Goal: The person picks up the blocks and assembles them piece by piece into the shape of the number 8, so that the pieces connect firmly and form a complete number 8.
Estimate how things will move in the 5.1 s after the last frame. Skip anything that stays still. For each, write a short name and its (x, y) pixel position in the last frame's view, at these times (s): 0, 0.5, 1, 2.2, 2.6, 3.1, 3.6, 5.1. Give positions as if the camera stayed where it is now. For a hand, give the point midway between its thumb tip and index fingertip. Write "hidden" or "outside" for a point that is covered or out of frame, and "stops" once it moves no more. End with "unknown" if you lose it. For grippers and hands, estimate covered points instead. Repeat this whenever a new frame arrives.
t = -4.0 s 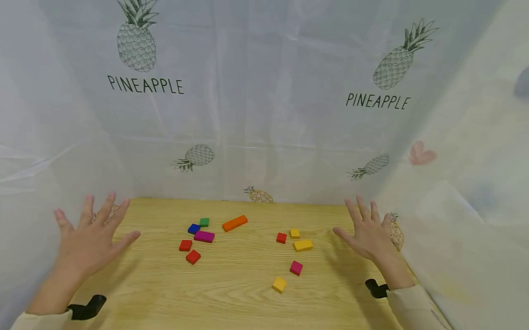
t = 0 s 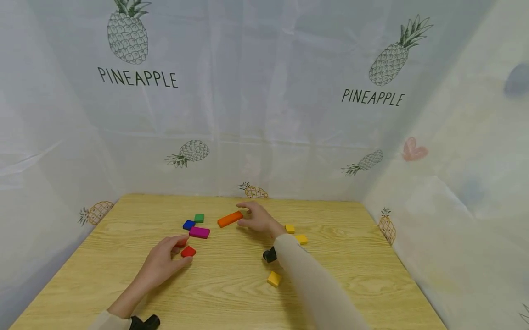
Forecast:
long orange block: (230, 219) (230, 219) (231, 220) (231, 223) (235, 224) (245, 229) (252, 238) (251, 247)
right hand: (237, 216) (235, 218) (235, 222) (235, 226) (239, 226) (250, 233) (258, 243) (256, 252)

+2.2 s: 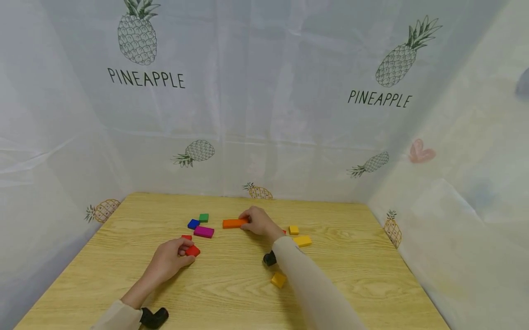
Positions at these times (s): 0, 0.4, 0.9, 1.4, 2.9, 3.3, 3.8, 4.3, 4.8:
long orange block: (236, 223) (240, 224) (250, 229) (257, 238) (255, 247) stops
small red square block: (193, 251) (193, 251) (193, 251) (193, 251) (193, 251) (193, 251) (193, 251) (197, 250) (212, 244)
left hand: (192, 257) (192, 256) (192, 256) (192, 256) (192, 256) (192, 256) (194, 256) (197, 255) (211, 249)
right hand: (239, 226) (243, 226) (255, 233) (262, 243) (261, 252) stops

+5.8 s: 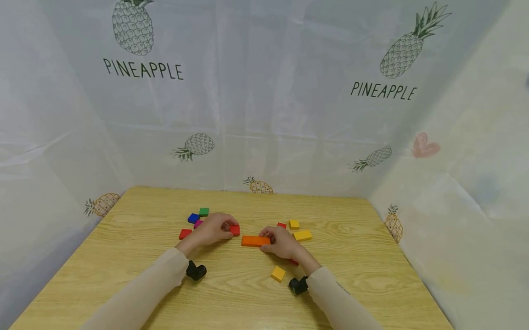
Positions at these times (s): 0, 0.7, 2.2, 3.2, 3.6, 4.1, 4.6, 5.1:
left hand: (235, 234) (238, 235) (239, 235) (239, 235) (240, 235) (232, 229) (208, 226) (190, 231)

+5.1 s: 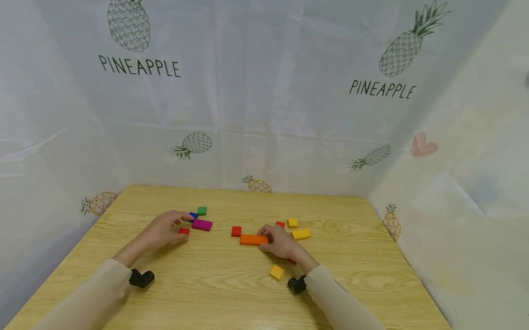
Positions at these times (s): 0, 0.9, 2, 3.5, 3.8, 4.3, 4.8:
small red square block: (184, 232) (183, 233) (186, 235) (221, 247) (229, 248) (233, 248) (233, 247)
left hand: (188, 231) (185, 235) (187, 239) (223, 253) (231, 253) (236, 253) (235, 253)

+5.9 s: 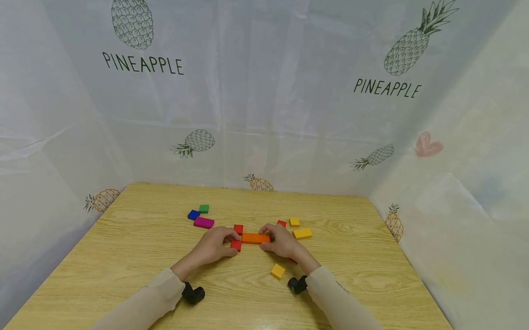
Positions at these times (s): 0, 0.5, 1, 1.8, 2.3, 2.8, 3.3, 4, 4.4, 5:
right hand: (260, 244) (260, 244) (260, 244) (260, 244) (260, 241) (281, 225) (282, 228) stops

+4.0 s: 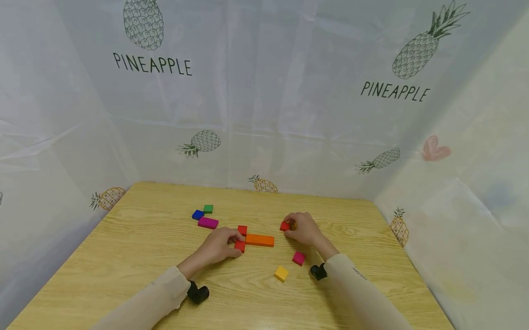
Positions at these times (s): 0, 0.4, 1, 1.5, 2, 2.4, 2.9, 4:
right hand: (286, 231) (285, 231) (283, 232) (280, 236) (278, 238) stops

